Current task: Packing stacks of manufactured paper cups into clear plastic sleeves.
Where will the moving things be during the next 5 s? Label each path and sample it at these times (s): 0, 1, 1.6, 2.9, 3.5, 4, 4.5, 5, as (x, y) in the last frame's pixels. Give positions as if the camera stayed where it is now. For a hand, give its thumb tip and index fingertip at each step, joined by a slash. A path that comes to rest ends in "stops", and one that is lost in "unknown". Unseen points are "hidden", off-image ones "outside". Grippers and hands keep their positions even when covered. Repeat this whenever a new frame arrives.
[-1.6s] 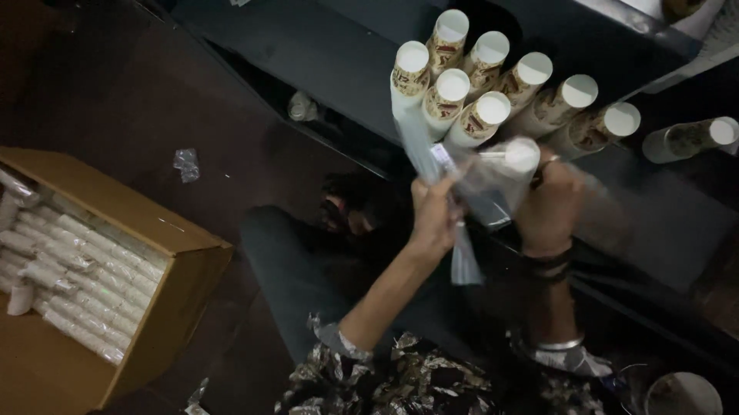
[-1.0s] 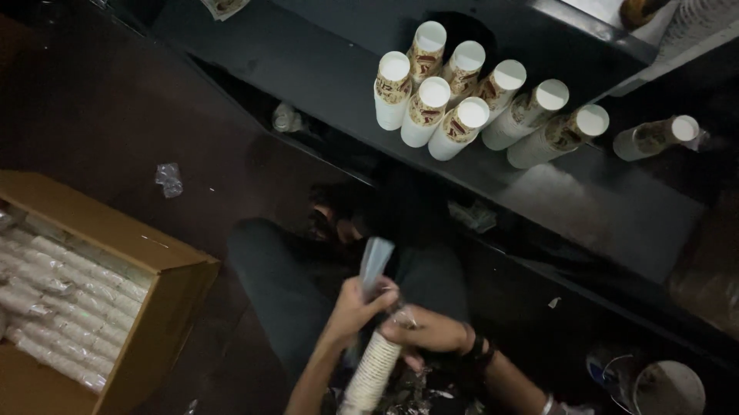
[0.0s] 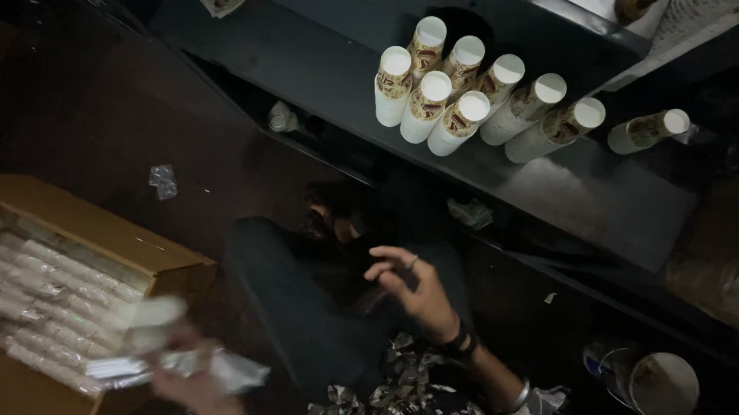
bundle of clear plastic sleeves: (179, 368) (372, 281) (351, 286) (365, 291) (389, 168) (400, 221) (346, 285) (348, 290)
stack of printed paper cups: (458, 123) (458, 123) (458, 123) (458, 123) (458, 123) (436, 217) (361, 371) (369, 353)
clear plastic sleeve: hidden hidden (383, 301) (326, 357) (432, 241) (430, 229) (362, 365) (369, 347)
left hand: (164, 346)/(171, 314) (367, 296)/(352, 258) (368, 289)/(373, 294) (380, 301)/(383, 306) (436, 175)/(445, 170) (419, 191)/(425, 191) (373, 301)/(374, 296) (365, 304)/(364, 278)
right hand: (380, 273)/(371, 252) (366, 297)/(364, 291) (388, 270)/(385, 272) (377, 313)/(379, 317) (482, 154)/(484, 149) (453, 186)/(458, 173) (368, 321)/(372, 342) (358, 310)/(357, 282)

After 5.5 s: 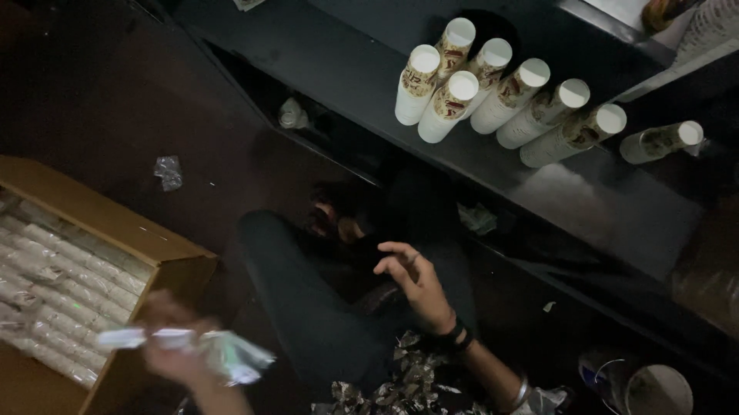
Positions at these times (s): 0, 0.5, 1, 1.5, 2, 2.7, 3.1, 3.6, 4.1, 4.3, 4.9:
bundle of clear plastic sleeves: (185, 345) (377, 274) (352, 274) (351, 277) (375, 266) (424, 309) (525, 150) (447, 251) (364, 299) (353, 294) (190, 369)
stack of printed paper cups: (573, 136) (573, 136) (573, 136) (573, 136) (573, 136) (573, 136) (573, 136) (479, 241) (383, 338) (398, 325) hidden
clear plastic sleeve: hidden hidden (385, 287) (392, 305) (385, 329) (426, 331) (572, 133) (472, 247) (386, 328) (394, 314) hidden
left hand: (151, 323)/(167, 299) (388, 292)/(361, 243) (367, 276)/(371, 268) (376, 276)/(383, 274) (400, 271)/(401, 277) (439, 319)/(435, 320) (582, 145)/(584, 142) (472, 225)/(474, 218) (389, 301)/(387, 292) (380, 300)/(376, 293) (250, 317)/(265, 302)
right hand: (388, 263)/(380, 247) (375, 280)/(372, 274) (393, 277)/(394, 292) (397, 271)/(386, 241) (435, 272)/(435, 287) (451, 328)/(432, 316) (637, 111)/(645, 111) (500, 209)/(513, 196) (401, 290)/(393, 302) (409, 242)/(400, 232) (555, 191)/(561, 179)

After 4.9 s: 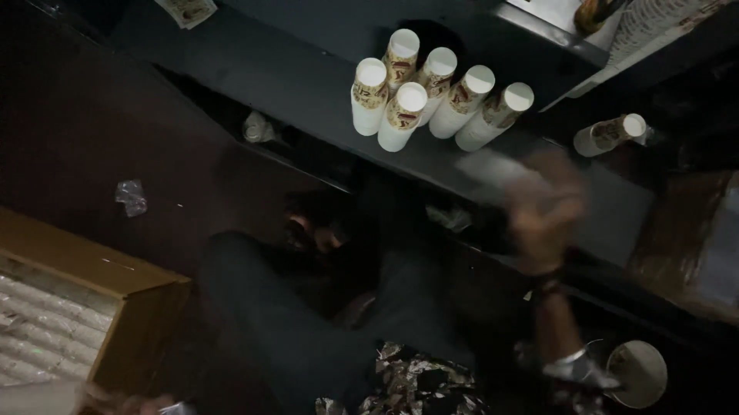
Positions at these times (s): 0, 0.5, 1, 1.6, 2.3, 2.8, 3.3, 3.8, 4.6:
bundle of clear plastic sleeves: (167, 408) (337, 308) (361, 299) (364, 280) (363, 279) stops
short stack of printed paper cups: (608, 135) (653, 94) hidden hidden hidden hidden hidden hidden hidden
single printed paper cup: hidden hidden (572, 134) (619, 127) (696, 116) hidden hidden hidden hidden
tall stack of printed paper cups: (641, 35) (641, 35) (641, 35) (641, 35) (641, 35) (641, 35) (623, 116) (578, 114) (589, 109)
left hand: (228, 344)/(243, 326) (327, 270)/(346, 257) (353, 260)/(370, 253) (362, 258)/(375, 255) (361, 257)/(375, 253) stops
right hand: (518, 189)/(522, 177) (642, 92)/(731, 52) outside (578, 90)/(612, 65) (715, 114)/(722, 95) outside (589, 128)/(699, 74) (520, 147)/(557, 117) (545, 133)/(588, 98)

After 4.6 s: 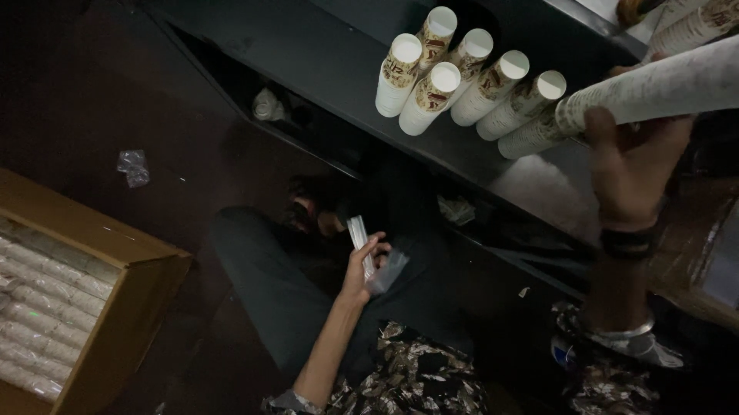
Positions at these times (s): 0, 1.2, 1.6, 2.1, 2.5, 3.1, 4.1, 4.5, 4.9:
tall stack of printed paper cups: (641, 95) (639, 128) (709, 135) (595, 185) (600, 182) stops
small stack of a few paper cups: hidden hidden hidden hidden hidden hidden (639, 171) (694, 161) (615, 130)
right hand: (587, 119)/(638, 85) (587, 151)/(633, 128) (630, 151)/(703, 123) (576, 191)/(611, 176) (658, 167)/(692, 148) outside (640, 177)/(695, 155) (685, 169)/(720, 156) (616, 139)/(649, 117)

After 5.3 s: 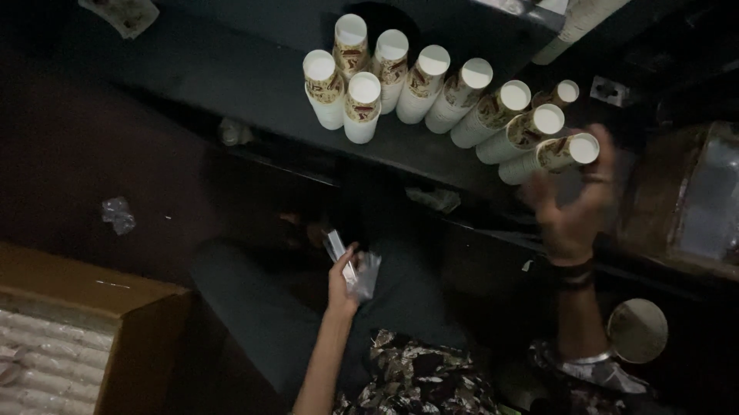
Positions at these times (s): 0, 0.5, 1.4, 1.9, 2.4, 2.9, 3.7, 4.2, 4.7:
bundle of clear plastic sleeves: (351, 267) (353, 265) (352, 267) (351, 265) (352, 268) (352, 267) (352, 284) (326, 281) (319, 275)
tall stack of printed paper cups: (547, 159) (659, 164) (576, 188) (551, 162) (504, 169) (437, 139) stops
stack of printed paper cups: (520, 135) (520, 135) (520, 135) (520, 135) (463, 151) (404, 119) stops
left hand: (350, 249)/(357, 243) (348, 249)/(356, 244) (347, 248)/(356, 243) (347, 250)/(353, 243) (347, 251)/(354, 246) (346, 252)/(355, 244) (354, 285)/(344, 258) (330, 286)/(349, 297) (345, 289)/(353, 284)
right hand: (545, 171)/(586, 136) (621, 170)/(677, 140) (541, 194)/(591, 167) (513, 176)/(550, 129) (448, 183)/(483, 153) (390, 165)/(418, 141) (348, 305)/(348, 295) (364, 264)/(364, 268) (360, 271)/(347, 262)

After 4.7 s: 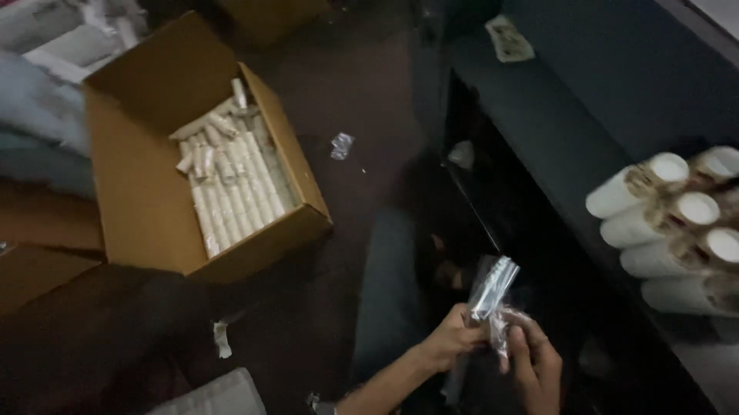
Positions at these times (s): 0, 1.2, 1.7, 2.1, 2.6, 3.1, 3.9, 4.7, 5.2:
bundle of clear plastic sleeves: (485, 297) (482, 316) (539, 318) (667, 233) (538, 290) (481, 304) (476, 312) (489, 304) (489, 307)
tall stack of printed paper cups: (693, 293) (693, 293) (693, 293) (693, 293) (518, 336) (408, 339) (448, 392) hidden hidden
clear plastic sleeve: (501, 332) (456, 349) (531, 370) (663, 265) (508, 330) (419, 340) (457, 384) hidden hidden
left hand: (498, 326)/(502, 329) (496, 348)/(493, 352) (552, 347)/(550, 351) (718, 278)/(725, 275) (560, 311)/(561, 317) (492, 333)/(494, 335) (483, 350)/(491, 335) (480, 333)/(479, 288) (486, 336)/(481, 279)
right hand: (515, 326)/(505, 310) (512, 362)/(504, 370) (584, 393)/(576, 390) outside (581, 340)/(578, 336) (480, 367)/(458, 352) (472, 343)/(472, 323) (468, 326)/(469, 314) (484, 323)/(496, 308)

